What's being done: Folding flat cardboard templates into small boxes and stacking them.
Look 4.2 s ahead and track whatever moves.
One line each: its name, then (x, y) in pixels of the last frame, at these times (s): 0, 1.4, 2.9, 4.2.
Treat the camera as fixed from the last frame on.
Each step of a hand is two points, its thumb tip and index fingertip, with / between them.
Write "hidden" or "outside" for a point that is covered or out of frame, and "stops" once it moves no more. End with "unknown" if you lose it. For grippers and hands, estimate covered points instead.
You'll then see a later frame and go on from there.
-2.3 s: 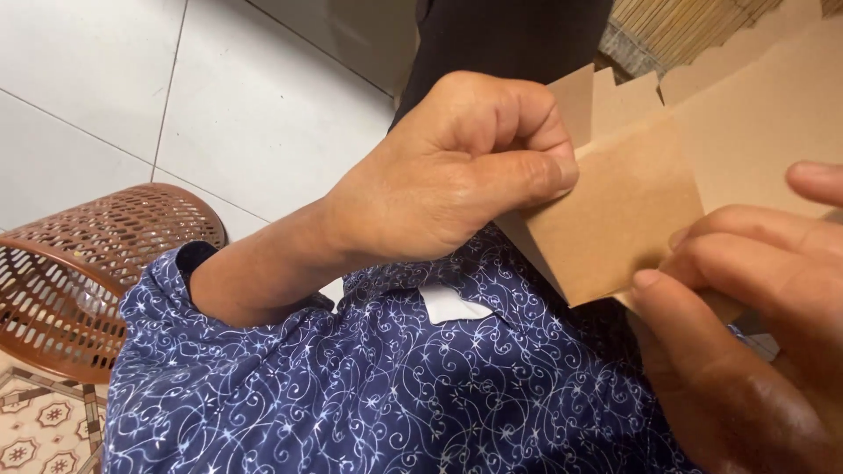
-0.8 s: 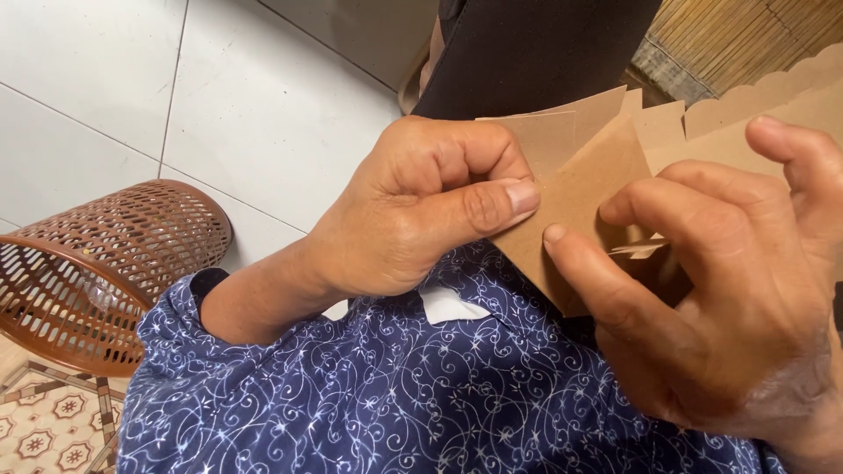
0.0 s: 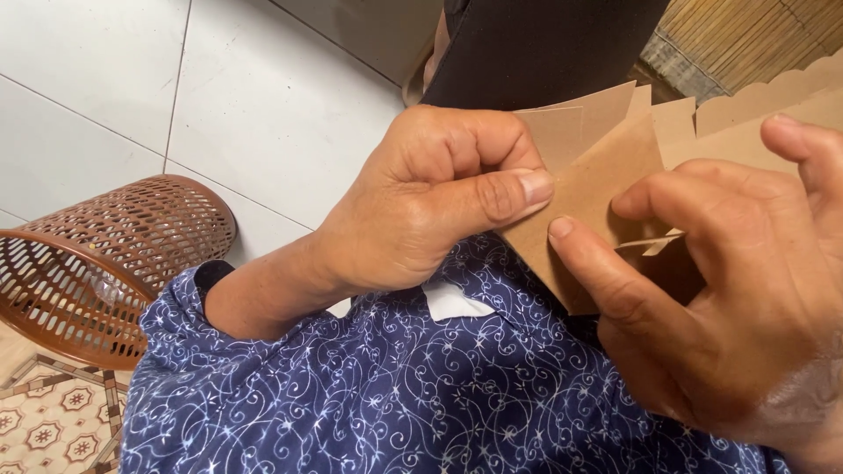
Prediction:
brown cardboard box template: (678, 149) (688, 154) outside outside
left hand: (538, 188)/(517, 220) (533, 217)/(530, 232) (706, 243)/(721, 241) outside
right hand: (618, 265)/(560, 236) (592, 261)/(544, 243) (801, 344)/(806, 322) outside

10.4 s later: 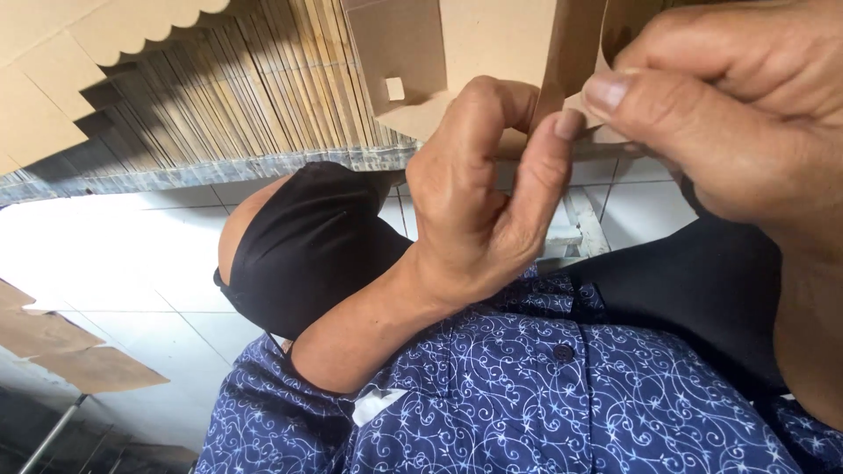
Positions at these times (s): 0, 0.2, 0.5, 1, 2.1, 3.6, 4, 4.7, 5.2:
brown cardboard box template: (487, 46) (497, 33) (479, 27) (441, 7) outside (356, 52) (383, 33) (363, 41) (365, 36)
left hand: (572, 118)/(549, 128) (593, 127)/(563, 121) (561, 116)/(557, 106) (529, 77)/(518, 84) (531, 54)/(542, 56) (458, 64)/(458, 75) (485, 87)/(482, 77) (475, 52)/(491, 38) (487, 35)/(494, 21)

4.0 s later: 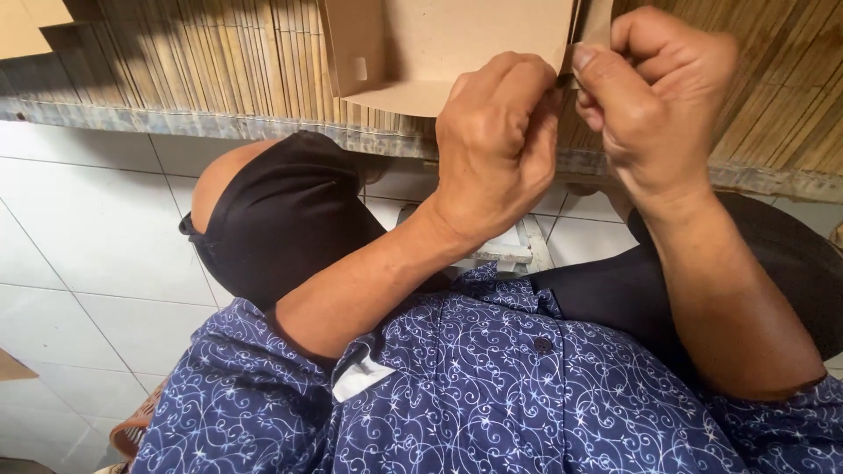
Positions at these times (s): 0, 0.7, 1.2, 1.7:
brown cardboard box template: (468, 32) (436, 34) (442, 30) (447, 30)
left hand: (548, 101)/(558, 90) (538, 73)/(552, 66) (552, 63)/(561, 53) (548, 71)/(571, 61)
right hand: (584, 48)/(583, 77) (586, 58)/(580, 71) (588, 67)/(582, 79) (603, 56)/(596, 75)

